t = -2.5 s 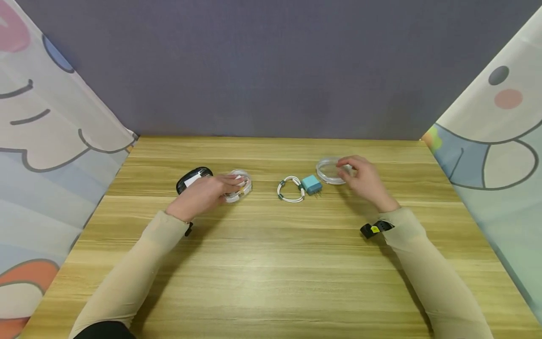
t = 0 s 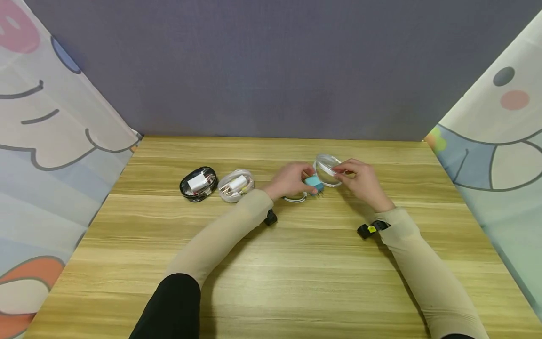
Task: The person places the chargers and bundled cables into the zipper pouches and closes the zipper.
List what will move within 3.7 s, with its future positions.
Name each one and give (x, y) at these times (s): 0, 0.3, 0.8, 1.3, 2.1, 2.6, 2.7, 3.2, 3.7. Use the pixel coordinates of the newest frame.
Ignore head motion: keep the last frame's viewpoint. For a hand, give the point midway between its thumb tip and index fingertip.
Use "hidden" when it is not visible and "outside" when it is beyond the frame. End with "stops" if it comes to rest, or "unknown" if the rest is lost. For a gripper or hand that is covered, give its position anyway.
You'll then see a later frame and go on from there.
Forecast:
teal wall charger: (313, 184) (314, 184) (314, 183) (320, 173) (324, 176) stops
left hand: (317, 184) (316, 187) (316, 186) (322, 175) (326, 175) (326, 175) (325, 175) (325, 174) (307, 169)

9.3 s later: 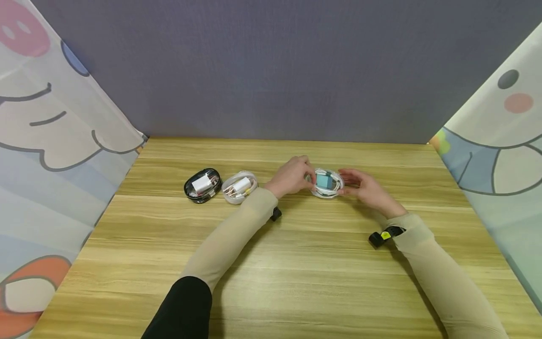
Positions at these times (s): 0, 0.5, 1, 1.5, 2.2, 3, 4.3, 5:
clear oval zipper pouch: (327, 184) (319, 191) (307, 200) (296, 207) stops
teal wall charger: (325, 182) (317, 189) (307, 198) (294, 205) stops
coiled white cable with green ties: (326, 186) (319, 192) (307, 201) (296, 209) stops
left hand: (316, 189) (307, 198) (298, 208) (286, 214) (292, 219) stops
right hand: (341, 182) (333, 190) (321, 199) (313, 201) (307, 201) (309, 202) (318, 217) (313, 202)

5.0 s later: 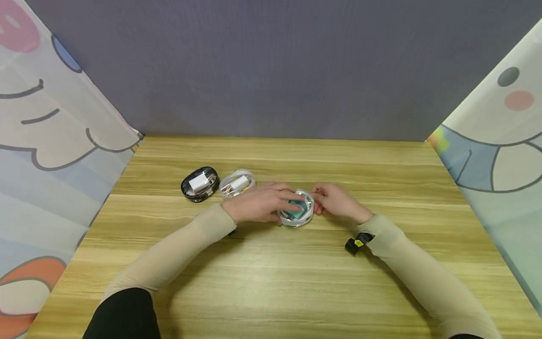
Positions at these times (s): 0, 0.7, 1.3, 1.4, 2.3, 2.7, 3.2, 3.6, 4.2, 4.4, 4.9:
clear oval zipper pouch: (296, 208) (298, 209) (298, 208) (299, 209) (301, 207) (303, 205) stops
teal wall charger: (295, 208) (297, 209) (298, 209) (299, 209) (301, 206) (304, 204) (304, 206) (307, 205) stops
coiled white cable with green ties: (296, 210) (298, 210) (298, 210) (299, 211) (301, 209) (303, 207) stops
left hand: (291, 221) (293, 222) (292, 222) (291, 219) (297, 214) (301, 213) (297, 210) (299, 216) stops
right hand: (312, 201) (320, 212) (319, 218) (320, 214) (319, 207) (323, 221) (325, 215) (323, 203) (325, 201) (326, 202) (331, 211)

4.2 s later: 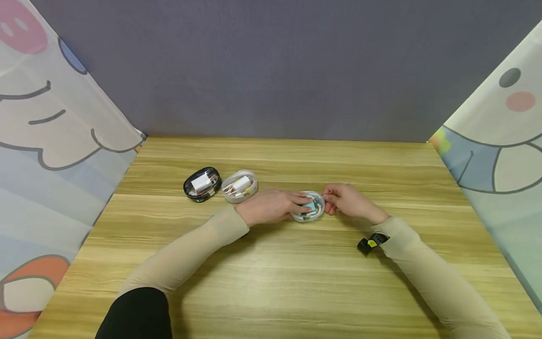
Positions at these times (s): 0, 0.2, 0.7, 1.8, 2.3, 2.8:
right hand: (326, 202) (327, 202) (332, 211) (327, 206) (329, 205) (331, 214)

